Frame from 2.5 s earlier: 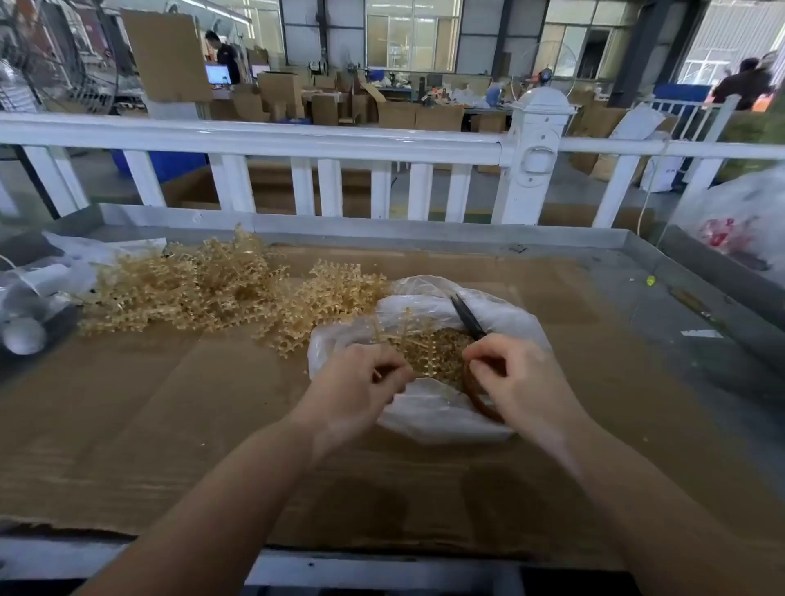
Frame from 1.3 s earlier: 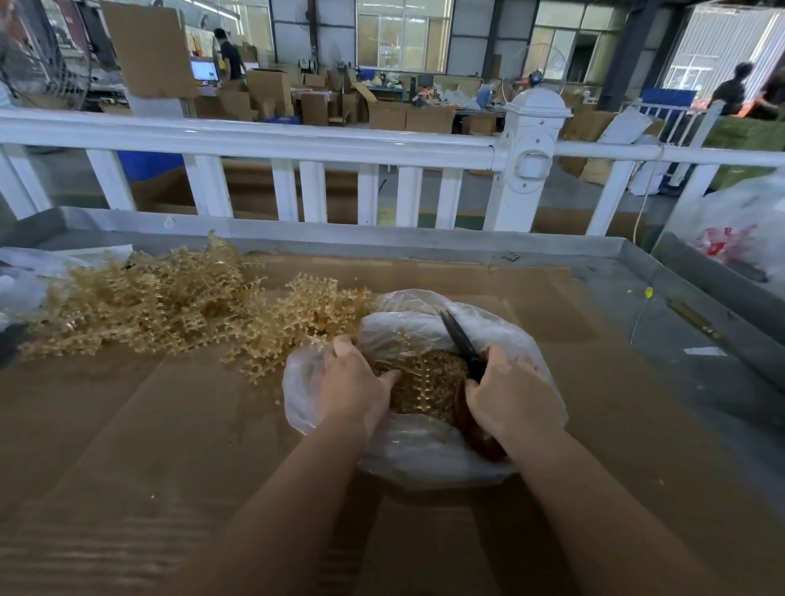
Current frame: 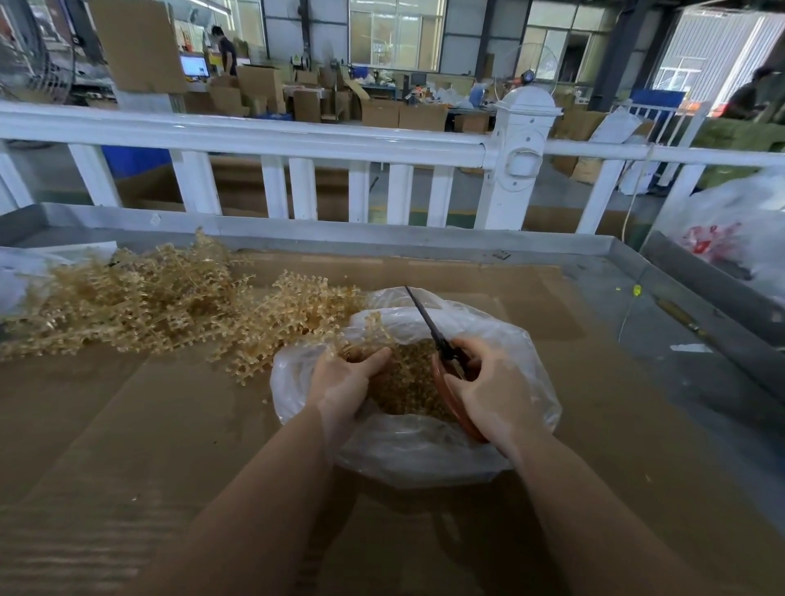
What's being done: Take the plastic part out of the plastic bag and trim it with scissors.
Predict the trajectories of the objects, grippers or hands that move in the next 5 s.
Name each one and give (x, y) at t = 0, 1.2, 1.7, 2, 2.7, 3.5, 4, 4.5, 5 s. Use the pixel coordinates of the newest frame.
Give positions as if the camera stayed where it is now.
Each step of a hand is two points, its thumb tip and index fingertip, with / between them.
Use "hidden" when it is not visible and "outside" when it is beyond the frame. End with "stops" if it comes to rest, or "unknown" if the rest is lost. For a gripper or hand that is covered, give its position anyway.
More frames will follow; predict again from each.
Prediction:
scissors with red-brown handles: (450, 360) (447, 352) (440, 371) (431, 377) (426, 378) stops
gold plastic sprig: (378, 340) (367, 339) (366, 330) (364, 331) stops
left hand: (391, 346)/(380, 350) (390, 347)/(383, 343) (384, 346)/(375, 339) (381, 344)/(371, 332) (382, 347)/(379, 337) (387, 350)/(391, 339) stops
right hand: (438, 371)/(439, 340) (430, 363)/(440, 336) (405, 381)/(432, 356) (401, 396)/(427, 369) (395, 394)/(423, 364) (405, 378)/(423, 366) (398, 386)/(426, 367) (400, 387)/(425, 368) (406, 387)/(426, 371)

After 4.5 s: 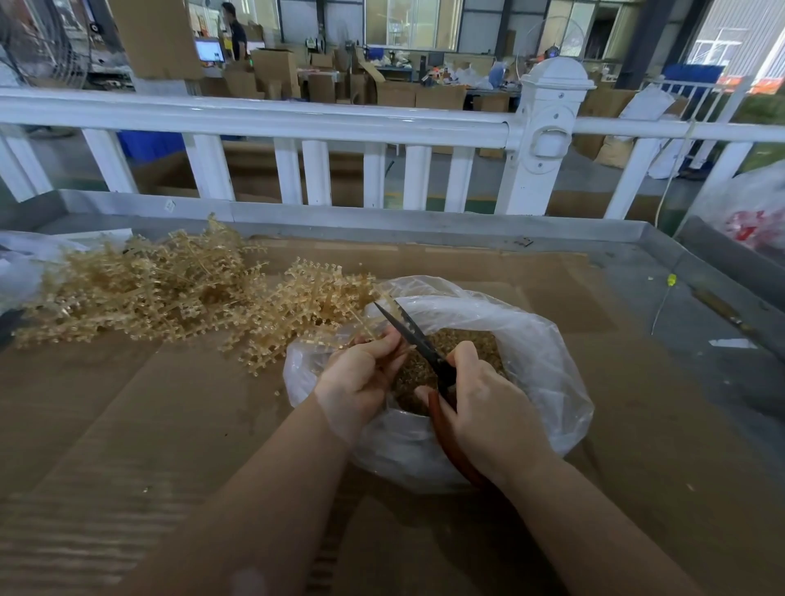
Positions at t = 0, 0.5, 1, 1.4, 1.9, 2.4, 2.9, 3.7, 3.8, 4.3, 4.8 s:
scissors with red-brown handles: (443, 374) (445, 376) (453, 381) (473, 366) (471, 345) (477, 342) (471, 353) (465, 368) (465, 368) (465, 364) (453, 374)
gold plastic sprig: (379, 329) (379, 327) (380, 330) (396, 331) (396, 328) (407, 330) (399, 331) (397, 323) (397, 323) (391, 330) (392, 314)
left hand: (402, 340)/(399, 333) (404, 339)/(403, 333) (403, 340)/(401, 337) (413, 350)/(403, 334) (407, 358)/(412, 329) (416, 354)/(425, 340) (409, 339)/(419, 333) (401, 335)/(398, 327) (400, 335)/(399, 326) (407, 348)/(400, 334) (389, 324)/(389, 317)
right hand: (417, 381)/(444, 362) (424, 381)/(444, 365) (433, 393)/(446, 366) (455, 370)/(454, 348) (453, 350)/(452, 328) (453, 350)/(461, 322) (449, 361)/(455, 338) (433, 378)/(451, 346) (432, 378)/(450, 347) (433, 373)/(450, 349) (428, 395)/(449, 360)

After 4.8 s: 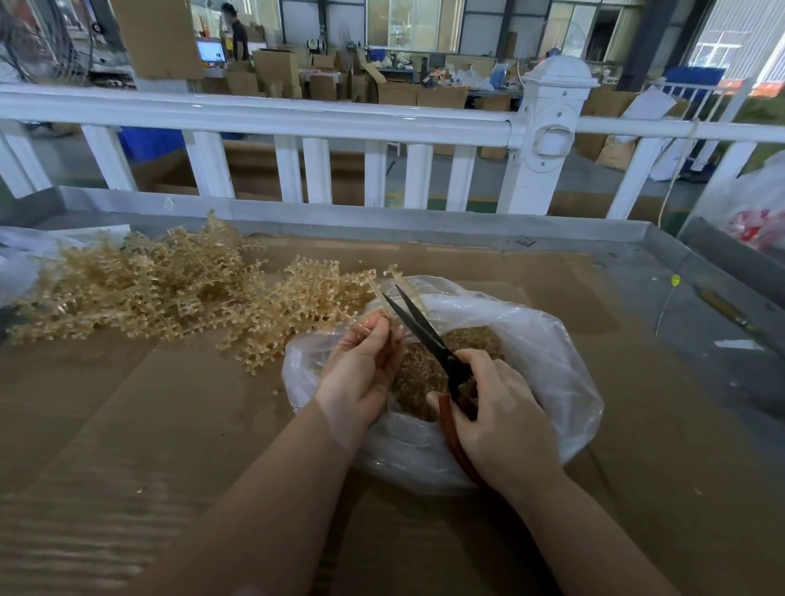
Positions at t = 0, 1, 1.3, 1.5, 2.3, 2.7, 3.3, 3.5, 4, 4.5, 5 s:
gold plastic sprig: (392, 312) (384, 321) (381, 324) (383, 325) (382, 324) (384, 325) (379, 329) stops
left hand: (389, 322)/(390, 316) (393, 329)/(390, 319) (400, 335)/(397, 322) (403, 335)/(401, 324) (399, 338)/(397, 322) (397, 337)/(398, 319) (398, 333)/(397, 316) (398, 337)/(395, 319) stops

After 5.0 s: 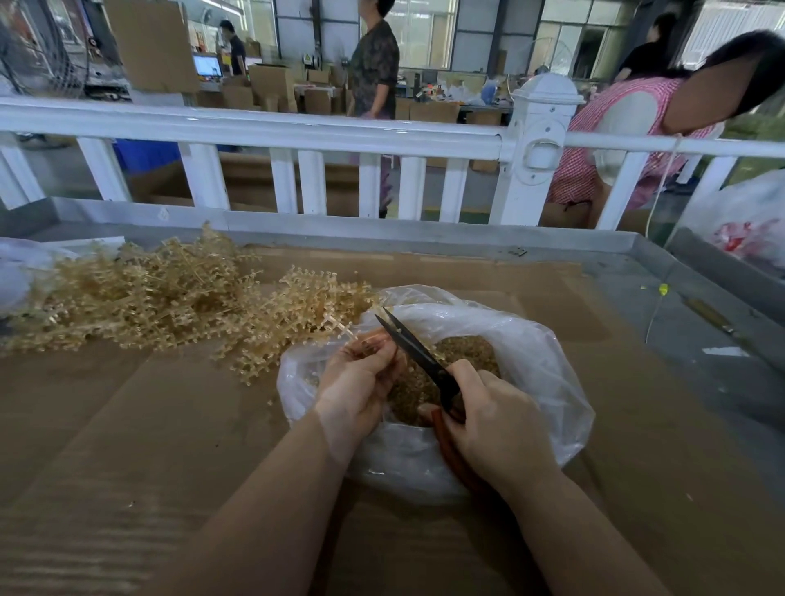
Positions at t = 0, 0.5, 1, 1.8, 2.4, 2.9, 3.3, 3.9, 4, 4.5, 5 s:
left hand: (396, 349)/(393, 334) (394, 344)/(395, 334) (392, 343)/(396, 335) (391, 342)/(399, 337) (393, 325)/(400, 329) (396, 336)/(396, 333) (391, 338)/(390, 335) (402, 343)/(410, 338) (403, 343)/(413, 337) (400, 345)/(409, 338) (403, 347)/(418, 342)

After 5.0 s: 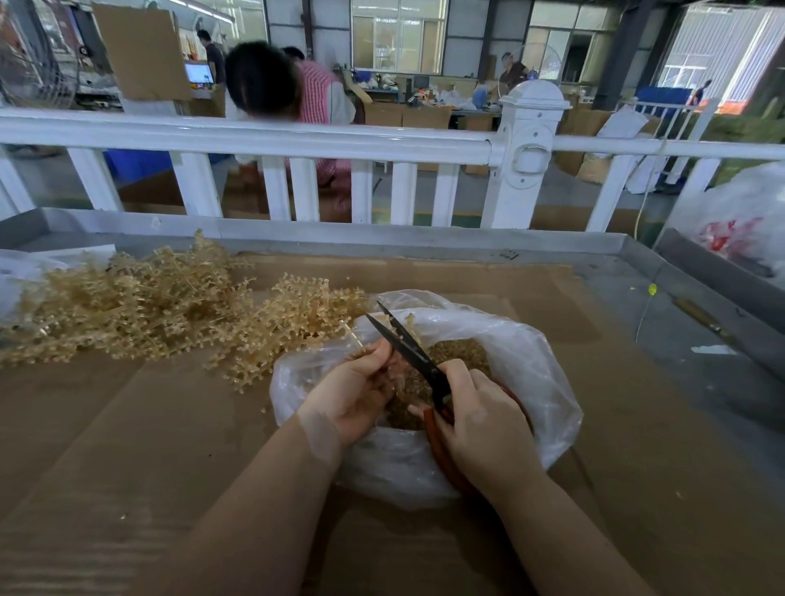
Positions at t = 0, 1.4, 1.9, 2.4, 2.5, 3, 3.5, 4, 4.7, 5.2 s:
left hand: (396, 351)/(410, 347) (384, 342)/(384, 335) (384, 346)/(388, 343) (382, 347)/(386, 344) (382, 349)/(386, 343) (384, 342)/(386, 340) (382, 350)/(386, 347) (392, 353)/(393, 353) stops

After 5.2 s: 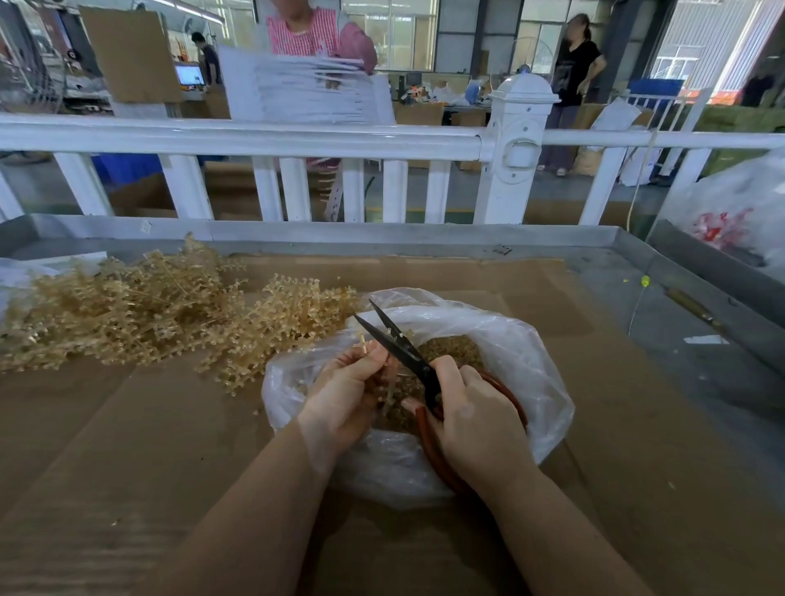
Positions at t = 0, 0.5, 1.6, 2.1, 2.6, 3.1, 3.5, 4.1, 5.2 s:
gold plastic sprig: (380, 356) (375, 355) (379, 357) (377, 355) (377, 354) (376, 354) (377, 354) (369, 336) (366, 326)
left hand: (387, 350)/(391, 350) (387, 346)/(388, 344) (385, 352)/(387, 352) (384, 351)/(387, 352) (386, 346)/(391, 350) (388, 350)/(392, 348) (391, 350)/(393, 354) (377, 347)/(383, 338) (369, 344)/(375, 331)
right hand: (410, 397)/(426, 373) (408, 395)/(425, 370) (412, 396)/(424, 368) (410, 395)/(426, 371) (410, 394)/(424, 374) (405, 397)/(424, 369) (408, 398)/(425, 369) (413, 394)/(437, 360) (405, 403)/(421, 363)

